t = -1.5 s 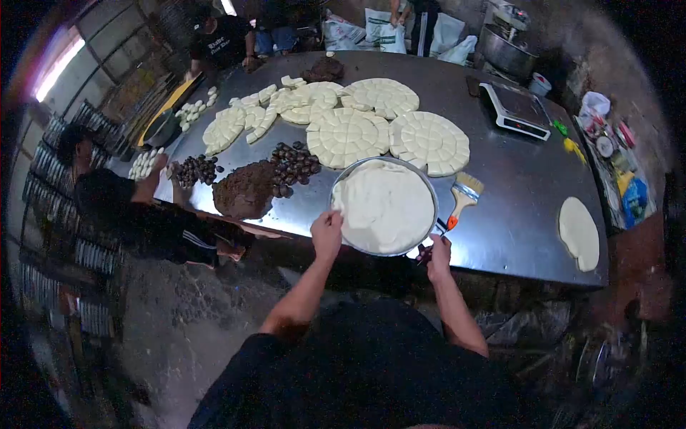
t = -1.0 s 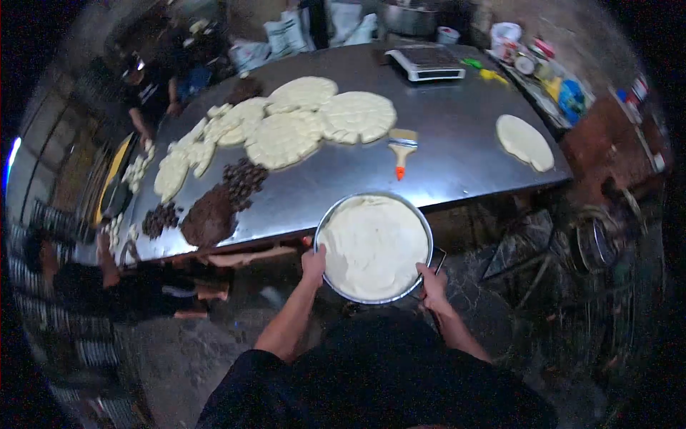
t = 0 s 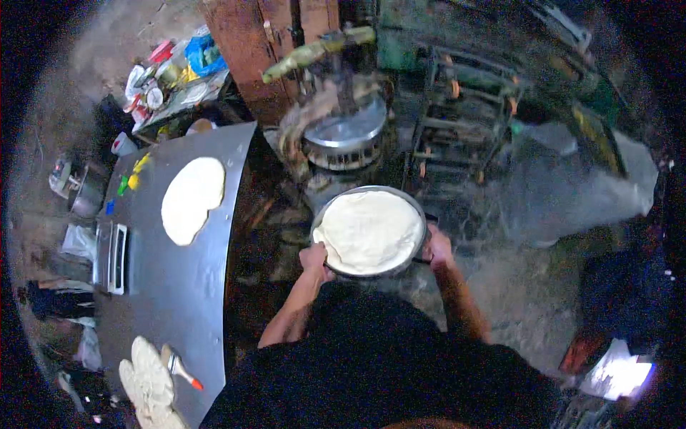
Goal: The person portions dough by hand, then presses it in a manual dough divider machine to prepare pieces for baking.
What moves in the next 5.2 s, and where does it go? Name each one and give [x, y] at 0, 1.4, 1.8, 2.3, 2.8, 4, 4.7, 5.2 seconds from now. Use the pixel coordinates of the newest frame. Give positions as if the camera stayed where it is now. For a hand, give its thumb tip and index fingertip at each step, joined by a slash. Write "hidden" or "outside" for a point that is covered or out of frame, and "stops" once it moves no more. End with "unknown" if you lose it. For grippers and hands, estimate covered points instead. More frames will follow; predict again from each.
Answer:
round metal pan with handle: [369, 232] [343, 162] stops
long metal dough divider lever: [296, 27] outside outside [421, 79] [419, 121] outside outside hidden
left hand: [321, 239]/[327, 244] [296, 72]/[274, 67] [300, 75]/[275, 72] [275, 42]/[262, 69] [271, 56]/[260, 71] outside unknown

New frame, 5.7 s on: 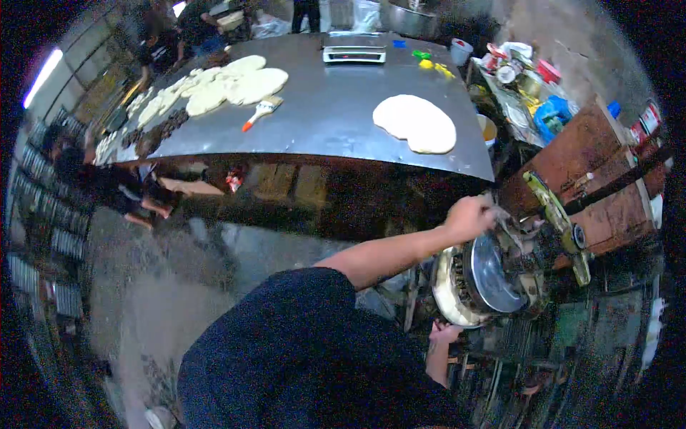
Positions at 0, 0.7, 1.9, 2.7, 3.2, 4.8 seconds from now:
round metal pan with handle: [456, 290] [346, 263] [194, 151] [163, 76] [163, 79] [178, 75]
round slab of white dough: [450, 292] [361, 262] [222, 153] [183, 76] hidden [199, 83]
left hand: [494, 215]/[487, 213] [311, 250]/[302, 259] [173, 181]/[172, 173] [167, 76]/[149, 69] [166, 79]/[156, 82] [152, 207]/[157, 197]
right hand: [464, 324]/[453, 319] [406, 284]/[398, 292] [226, 131]/[235, 126] [148, 72]/[161, 64] [156, 81]/[163, 73] [164, 71]/[177, 65]

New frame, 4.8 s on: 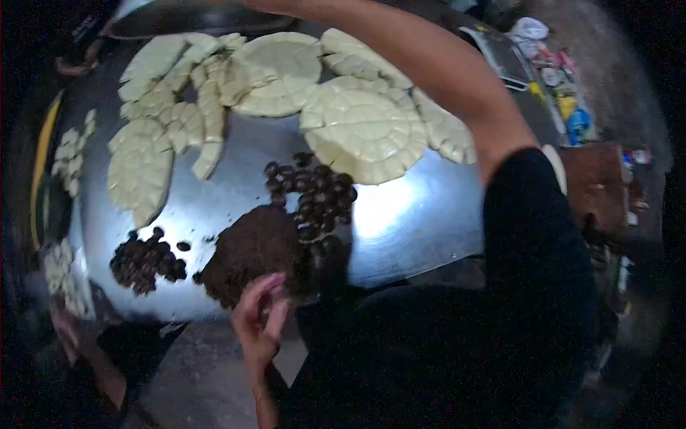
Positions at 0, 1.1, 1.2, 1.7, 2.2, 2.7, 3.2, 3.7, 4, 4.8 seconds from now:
round metal pan with handle: [193, 19] [418, 217] [421, 216] [442, 206] [446, 208] [410, 216] [456, 223] stops
round slab of white dough: [555, 166] [555, 166] [555, 166] [555, 166] [555, 166] [555, 166] [555, 166] [558, 177] [571, 181] [585, 222]
pastry brush with orange-tipped handle: hidden [505, 186] [498, 179] [492, 230] [494, 203] [531, 203] [527, 186] stops
left hand: [281, 301]/[271, 276] [402, 246]/[392, 248] [406, 247]/[397, 248] [437, 240]/[428, 236] [437, 242]/[428, 240] [415, 256]/[399, 257] [561, 180]/[557, 176] [556, 151]/[554, 139] [572, 172]/[570, 165] [584, 211]/[578, 210]
right hand: outside [509, 217]/[504, 206] [503, 206]/[496, 199] [506, 231]/[499, 222] [501, 217]/[500, 213] [539, 219]/[545, 207] [576, 181]/[581, 172] [561, 176]/[564, 169] [573, 183]/[571, 175] [591, 221]/[586, 209]

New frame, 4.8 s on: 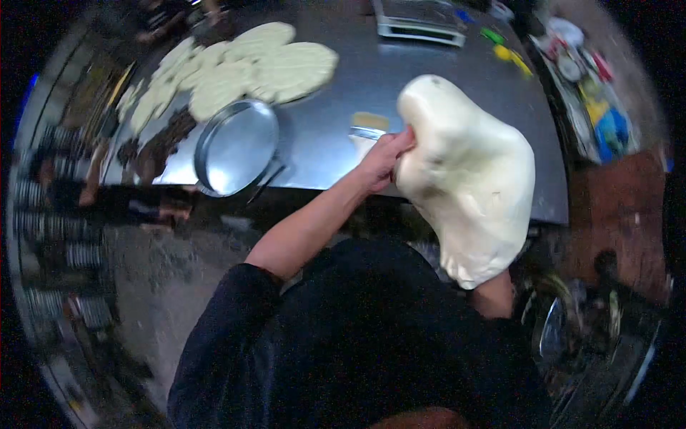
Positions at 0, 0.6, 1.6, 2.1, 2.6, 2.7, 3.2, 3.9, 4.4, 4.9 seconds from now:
round slab of white dough: [468, 177] [222, 112] [238, 153] [238, 154] [238, 153] [237, 153] [242, 156] [240, 151] [240, 154] [249, 156]
left hand: [410, 127]/[423, 141] [157, 197]/[173, 193] [239, 181]/[216, 158] [217, 148]/[213, 131] [199, 147]/[197, 142] [212, 155]/[204, 142] [227, 181]/[210, 152] [242, 181]/[224, 151] [213, 155]/[212, 153] [229, 146]/[224, 130]
right hand: [493, 182]/[484, 157] [190, 151]/[178, 128] [246, 139]/[241, 121] [241, 144]/[234, 127] [240, 142]/[236, 126] [242, 143]/[236, 127] [237, 142]/[233, 127] [224, 154]/[226, 137] [241, 145]/[243, 127] [232, 130]/[237, 125]

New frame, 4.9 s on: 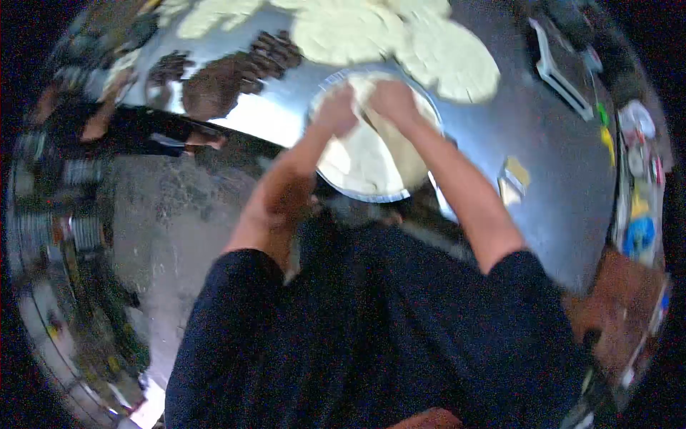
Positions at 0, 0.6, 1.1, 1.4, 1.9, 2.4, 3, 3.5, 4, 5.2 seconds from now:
round metal pan with handle: [374, 135] [374, 135] [372, 135] [364, 152] [389, 225] [449, 335] [498, 357] [530, 358] stops
round slab of white dough: [373, 136] [351, 135] [362, 131] [372, 140] [381, 186] [441, 286] [482, 332] [514, 327] stops
long metal dough divider lever: hidden hidden hidden hidden hidden hidden [605, 402] [605, 402] hidden outside
left hand: [354, 116]/[348, 89] [366, 164]/[344, 120] [362, 154]/[346, 121] [282, 158]/[277, 154] [344, 200]/[337, 206] [436, 306]/[438, 296] [519, 341]/[512, 334] [590, 388]/[600, 373] unknown
right hand: [375, 104]/[380, 97] [442, 124]/[451, 108] [436, 155]/[465, 142] [405, 197]/[418, 201] [409, 290]/[408, 294] [447, 387]/[436, 383] [479, 396]/[474, 390] [517, 360]/[513, 353] unknown

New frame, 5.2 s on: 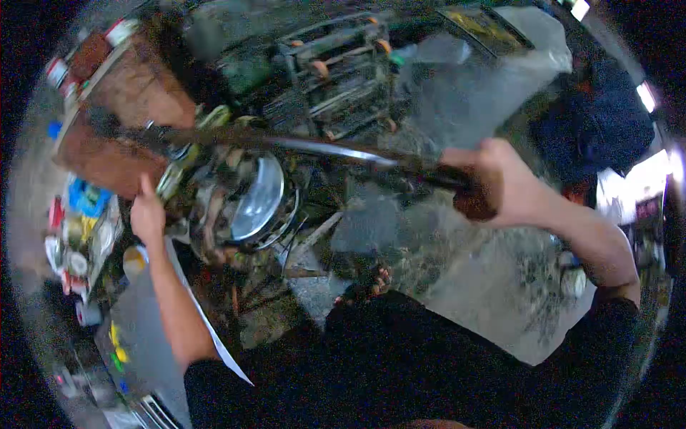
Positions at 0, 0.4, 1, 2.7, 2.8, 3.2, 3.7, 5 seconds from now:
round metal pan with handle: [281, 220] [281, 220] [281, 220] [281, 220] [281, 220] [281, 220] [281, 202] outside
round slab of white dough: [282, 225] [282, 225] [282, 225] [282, 225] [282, 225] [282, 225] [284, 202] [346, 413]
long metal dough divider lever: [311, 148] [294, 183] [293, 194] hidden hidden [110, 134] [113, 124] hidden
left hand: [147, 179]/[148, 202] [153, 187]/[152, 208] [158, 208]/[157, 212] unknown
right hand: [461, 205]/[448, 179] [418, 232]/[412, 214] [404, 236]/[399, 220] unknown

